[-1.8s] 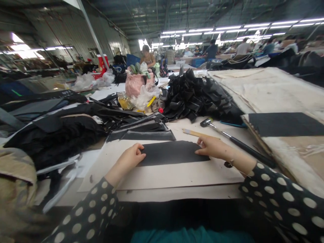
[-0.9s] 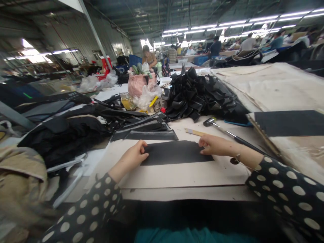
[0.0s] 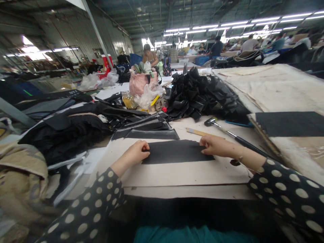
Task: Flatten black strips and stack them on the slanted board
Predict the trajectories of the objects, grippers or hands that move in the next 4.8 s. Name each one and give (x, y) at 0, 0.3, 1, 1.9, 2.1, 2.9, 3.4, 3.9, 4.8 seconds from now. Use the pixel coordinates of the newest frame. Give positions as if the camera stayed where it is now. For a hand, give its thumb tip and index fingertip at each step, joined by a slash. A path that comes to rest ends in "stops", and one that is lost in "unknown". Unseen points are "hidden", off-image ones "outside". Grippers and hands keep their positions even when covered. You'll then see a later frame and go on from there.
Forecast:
black strip with tapered end: (175, 151) (175, 151) (175, 151) (172, 152) (184, 151) (305, 137) (294, 134) (293, 135) (292, 136)
left hand: (148, 153)/(147, 150) (147, 153)/(148, 151) (148, 153)/(148, 150) (147, 155)/(145, 154) (157, 157)/(153, 153) (282, 132)/(279, 121) (275, 130)/(270, 119) (274, 131)/(269, 119) (258, 140)/(271, 143)
right hand: (203, 151)/(203, 148) (203, 152)/(204, 149) (203, 150)/(208, 151) (207, 151)/(202, 147) (236, 149)/(230, 147) outside outside outside outside

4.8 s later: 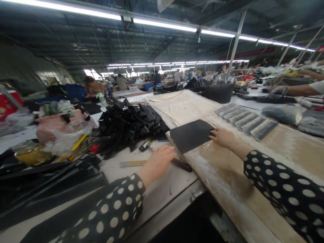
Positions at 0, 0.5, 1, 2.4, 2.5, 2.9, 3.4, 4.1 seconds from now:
left hand: (167, 159)/(177, 156) (125, 178)/(133, 173) (101, 176)/(106, 169) (102, 172)/(106, 172) (101, 172)/(106, 171) (96, 173)/(99, 177) (124, 220)/(116, 234) (104, 177)/(110, 176)
right hand: (210, 136)/(211, 133) (157, 147)/(153, 141) (109, 166)/(109, 159) (114, 163)/(112, 158) (113, 164)/(111, 159) (110, 166)/(108, 161) (118, 157)/(115, 155) (114, 161)/(112, 156)

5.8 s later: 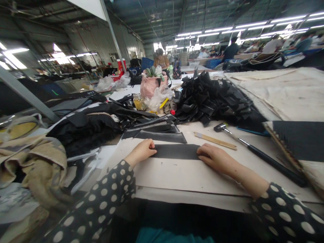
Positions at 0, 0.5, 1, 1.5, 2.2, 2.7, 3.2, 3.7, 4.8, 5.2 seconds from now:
left hand: (154, 151)/(153, 149) (154, 151)/(152, 152) (152, 150)/(150, 149) (154, 152)/(150, 149) (153, 151)/(151, 150) (153, 151)/(150, 150) (152, 150)/(151, 148) (151, 151)/(152, 150) (149, 158)/(150, 157) (151, 156)/(149, 153)
right hand: (201, 156)/(198, 156) (201, 156)/(194, 149) (201, 152)/(205, 154) (203, 152)/(211, 158) (202, 151)/(210, 157) (203, 151)/(210, 154) (206, 152)/(207, 148) (206, 152)/(207, 149) (207, 152)/(201, 153) (205, 151)/(203, 152)

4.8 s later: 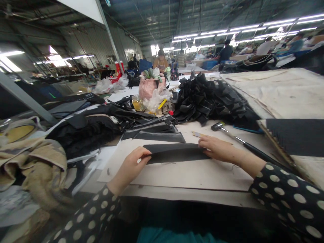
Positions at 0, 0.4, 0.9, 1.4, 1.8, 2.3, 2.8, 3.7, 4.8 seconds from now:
black strip with tapered end: (176, 153) (177, 154) (176, 153) (176, 153) (176, 153) (176, 153) (175, 153) outside (322, 156)
left hand: (149, 157)/(150, 156) (150, 155)/(148, 153) (150, 153)/(148, 152) (151, 153)/(148, 151) (151, 153)/(148, 151) (150, 153)/(150, 150) (149, 152)/(149, 152) (286, 164)/(288, 160) (301, 149)/(297, 148)
right hand: (205, 150)/(199, 151) (203, 149)/(201, 150) (202, 150)/(201, 150) (202, 151)/(201, 149) (202, 150)/(202, 150) (202, 151)/(203, 145) (202, 150)/(196, 141) outside outside

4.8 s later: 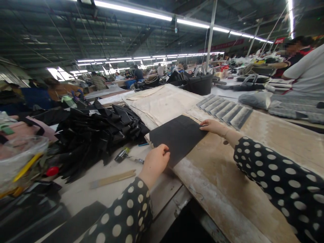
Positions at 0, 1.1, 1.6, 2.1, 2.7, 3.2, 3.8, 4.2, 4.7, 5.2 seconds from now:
black strip with tapered end: (76, 225) (76, 225) (76, 225) outside outside outside outside outside outside outside
left hand: (168, 153)/(168, 151) (157, 180)/(168, 171) outside outside outside outside outside outside outside outside
right hand: (200, 129)/(200, 126) (195, 142)/(199, 136) (138, 175)/(138, 168) outside outside/(78, 237) outside/(67, 237) (76, 232)/(93, 227) (77, 232)/(95, 225) (84, 227)/(100, 221) (88, 227)/(101, 217)

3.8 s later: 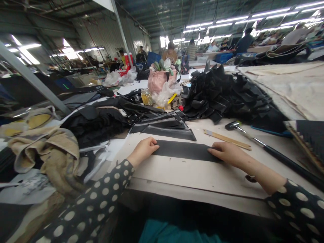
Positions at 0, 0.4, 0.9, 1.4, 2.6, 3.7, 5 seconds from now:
black strip with tapered end: (184, 150) (184, 150) (184, 150) (183, 150) (183, 151) (181, 151) (252, 158)
left hand: (159, 147)/(156, 145) (158, 146)/(156, 146) (159, 146)/(155, 145) (158, 146)/(155, 144) (156, 147)/(155, 145) (156, 147)/(154, 144) (210, 154)/(207, 143)
right hand: (209, 149)/(214, 155) (208, 149)/(214, 155) (211, 150)/(219, 155) (212, 152)/(218, 154) (210, 154)/(210, 152) (211, 155)/(214, 147) outside

